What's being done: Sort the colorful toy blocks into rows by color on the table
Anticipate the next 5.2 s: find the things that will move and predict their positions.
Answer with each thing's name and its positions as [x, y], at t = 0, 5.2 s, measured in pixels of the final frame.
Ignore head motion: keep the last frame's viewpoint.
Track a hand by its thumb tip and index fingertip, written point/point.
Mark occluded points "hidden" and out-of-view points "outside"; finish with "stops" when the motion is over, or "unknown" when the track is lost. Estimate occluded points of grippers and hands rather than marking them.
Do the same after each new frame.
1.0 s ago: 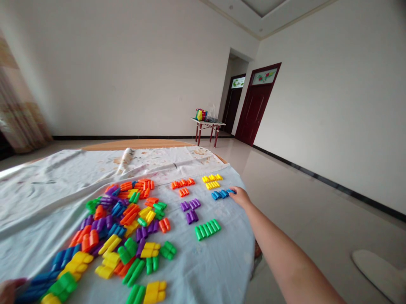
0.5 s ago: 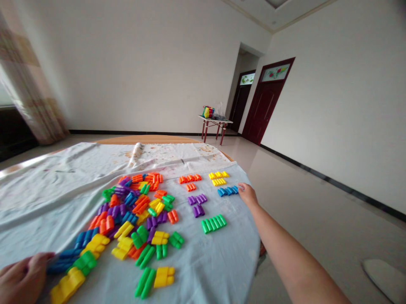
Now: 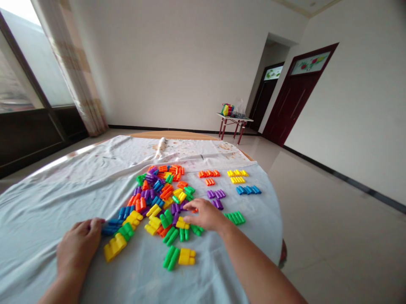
yellow toy block: [183, 223] [243, 169]
right hand: [185, 219]/[184, 210] [241, 169]/[239, 170]

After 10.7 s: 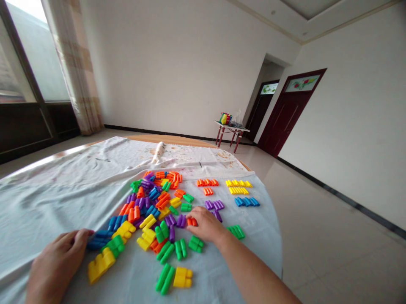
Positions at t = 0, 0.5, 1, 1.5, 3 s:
orange toy block: [192, 222] [218, 188] [217, 191] hidden [210, 192]
orange toy block: [164, 198] [164, 198] [164, 198] [164, 198] [176, 212]
right hand: [191, 224]/[187, 217] [218, 193]/[214, 186] [218, 195]/[216, 190] [208, 192]/[205, 188] [176, 217]/[171, 211]

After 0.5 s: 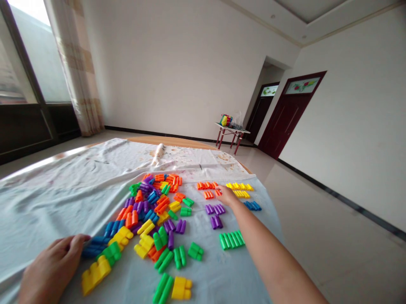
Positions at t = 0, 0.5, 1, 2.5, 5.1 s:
orange toy block: [218, 192] [218, 195] hidden [210, 195] [210, 195]
orange toy block: [163, 201] [163, 201] [163, 201] [175, 217] [220, 195]
right hand: [219, 197]/[214, 189] [219, 199]/[217, 193] [208, 196]/[205, 192] [175, 222]/[170, 216] [195, 209]/[191, 204]

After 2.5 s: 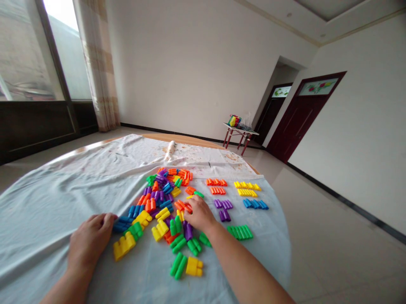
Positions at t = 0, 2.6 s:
orange toy block: [187, 207] [229, 190]
right hand: [188, 211]/[183, 205] [205, 201]/[202, 196]

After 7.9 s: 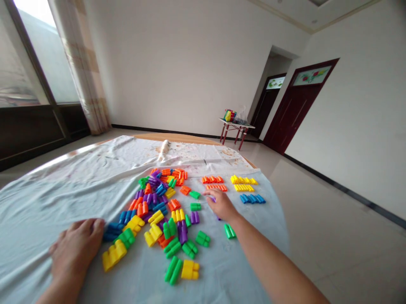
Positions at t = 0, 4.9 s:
right hand: [208, 197]/[202, 194] [234, 235]/[231, 223]

